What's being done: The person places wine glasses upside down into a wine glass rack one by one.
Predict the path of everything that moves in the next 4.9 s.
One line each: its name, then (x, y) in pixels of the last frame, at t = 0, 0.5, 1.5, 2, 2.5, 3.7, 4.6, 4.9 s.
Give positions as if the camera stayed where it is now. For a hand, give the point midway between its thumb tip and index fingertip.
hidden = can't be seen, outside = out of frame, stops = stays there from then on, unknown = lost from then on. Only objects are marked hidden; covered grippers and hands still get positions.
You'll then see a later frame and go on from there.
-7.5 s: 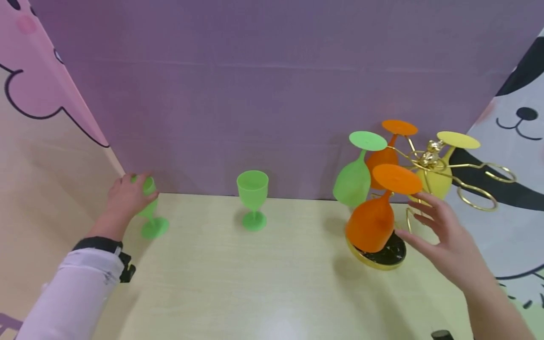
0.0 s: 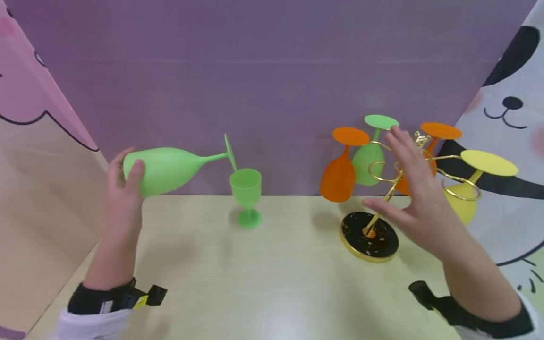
green plastic wine glass: (174, 168) (235, 197) (280, 249) (283, 257) (286, 255) (285, 249) (314, 218) (326, 207)
left hand: (137, 152) (206, 187) (272, 236) (277, 244) (279, 243) (281, 238) (238, 187) (252, 177)
right hand: (375, 168) (335, 208) (291, 247) (285, 262) (285, 262) (285, 252) (319, 218) (329, 207)

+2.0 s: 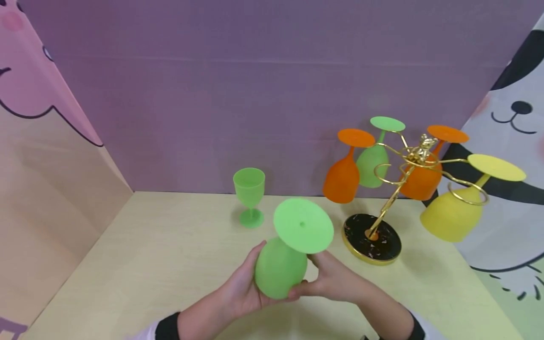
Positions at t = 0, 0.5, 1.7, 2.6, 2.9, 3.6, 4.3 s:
green plastic wine glass: (286, 257) (288, 255) (288, 249) (318, 219) (330, 208) (357, 196) (365, 201)
left hand: (279, 244) (281, 243) (284, 238) (241, 186) (256, 176) (271, 181) (266, 185)
right hand: (287, 263) (287, 263) (288, 252) (322, 219) (333, 208) (361, 194) (368, 196)

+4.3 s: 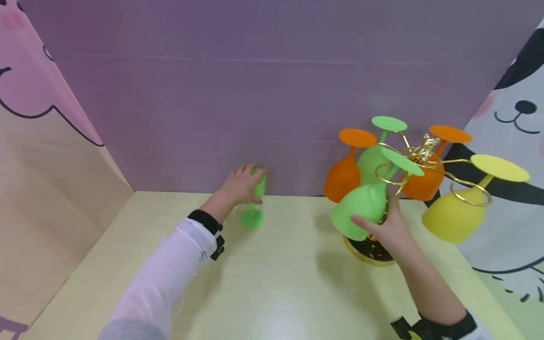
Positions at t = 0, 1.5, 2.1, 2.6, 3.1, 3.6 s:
green plastic wine glass: (366, 201) (374, 215) stops
right hand: (370, 196) (377, 216) (381, 219) (387, 216) (421, 205) (448, 143)

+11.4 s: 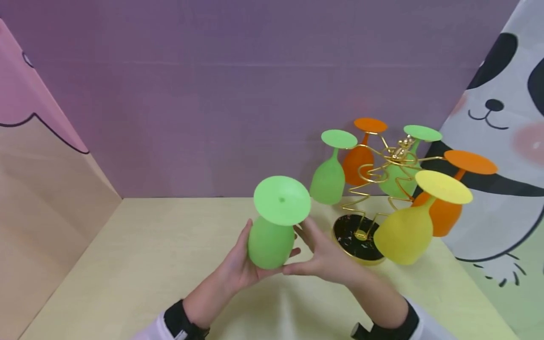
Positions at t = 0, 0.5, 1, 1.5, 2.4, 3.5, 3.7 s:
green plastic wine glass: (274, 231) (278, 234) (278, 233) (277, 229) (296, 204) (336, 190) (341, 190)
left hand: (268, 219) (273, 221) (274, 220) (273, 218) (249, 210) (202, 212) (202, 216)
right hand: (285, 234) (278, 240) (280, 238) (279, 234) (299, 208) (339, 190) (344, 190)

